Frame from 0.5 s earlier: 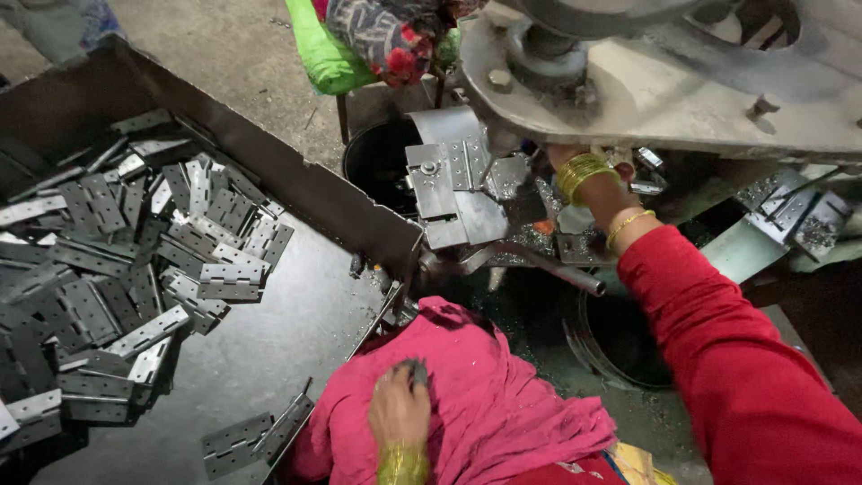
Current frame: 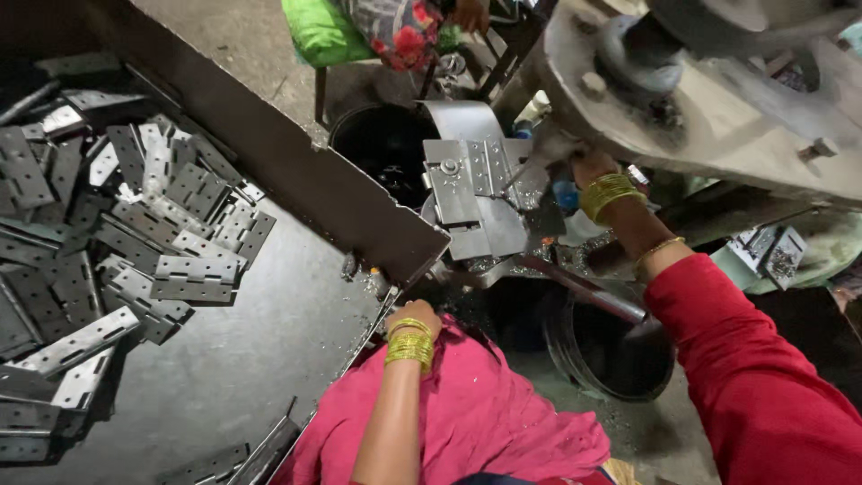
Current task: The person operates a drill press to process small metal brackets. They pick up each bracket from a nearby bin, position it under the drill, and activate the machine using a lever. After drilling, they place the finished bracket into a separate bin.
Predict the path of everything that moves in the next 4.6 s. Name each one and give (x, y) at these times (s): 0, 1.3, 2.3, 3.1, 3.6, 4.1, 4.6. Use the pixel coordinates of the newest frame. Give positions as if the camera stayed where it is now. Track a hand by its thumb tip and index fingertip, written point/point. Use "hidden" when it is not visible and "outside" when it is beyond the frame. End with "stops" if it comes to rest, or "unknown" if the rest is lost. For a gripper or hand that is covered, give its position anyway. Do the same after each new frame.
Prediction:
bunch of steel hinge brackets: hidden hidden hidden hidden hidden (132, 259) (239, 334)
left hand: (427, 320)/(421, 322) (444, 313)/(440, 314) (445, 311)/(439, 313) (421, 314)/(411, 313) (325, 412)/(306, 398) (203, 246)/(151, 220) (270, 305)/(230, 278)
right hand: (572, 173)/(567, 161) (586, 175)/(586, 160) (591, 172)/(588, 157) (618, 255)/(605, 238) (554, 283)/(553, 268) unknown

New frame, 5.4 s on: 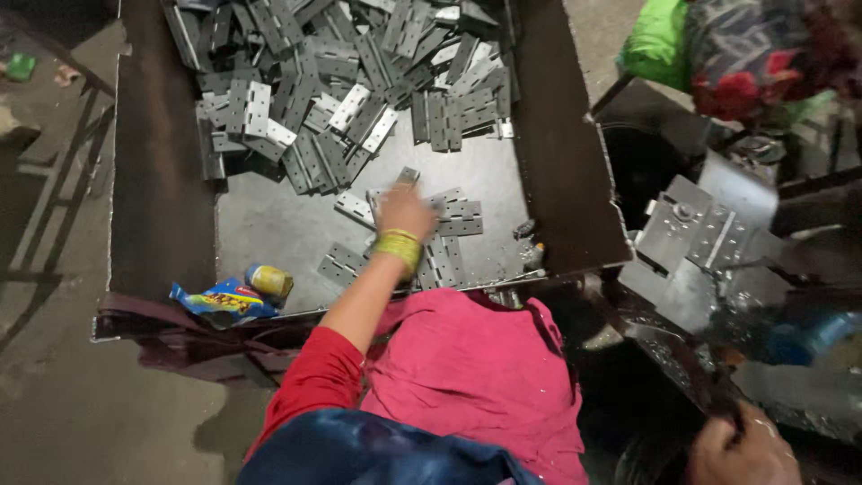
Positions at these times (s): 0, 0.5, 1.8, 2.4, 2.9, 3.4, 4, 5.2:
metal drill press lever: (680, 373) (665, 377) (684, 365) (631, 355) (608, 362) (622, 356) (604, 368) (655, 351)
steel hinge bracket: (404, 186) (412, 197) (617, 347) (683, 226) (690, 221) (687, 210) (702, 207) (709, 229)
left hand: (433, 213)/(417, 199) (403, 215)/(398, 209) (578, 363)/(639, 348) (657, 287)/(646, 263) (654, 278)/(650, 260) (671, 264)/(659, 241) (671, 251)/(672, 229) (682, 271)/(693, 258)
right hand: (732, 426)/(737, 415) (658, 424)/(661, 409) (624, 376)/(616, 368) (636, 387)/(636, 391) (605, 388)/(614, 399) (605, 390)/(619, 396) (600, 390)/(612, 399) (657, 364)/(663, 373)

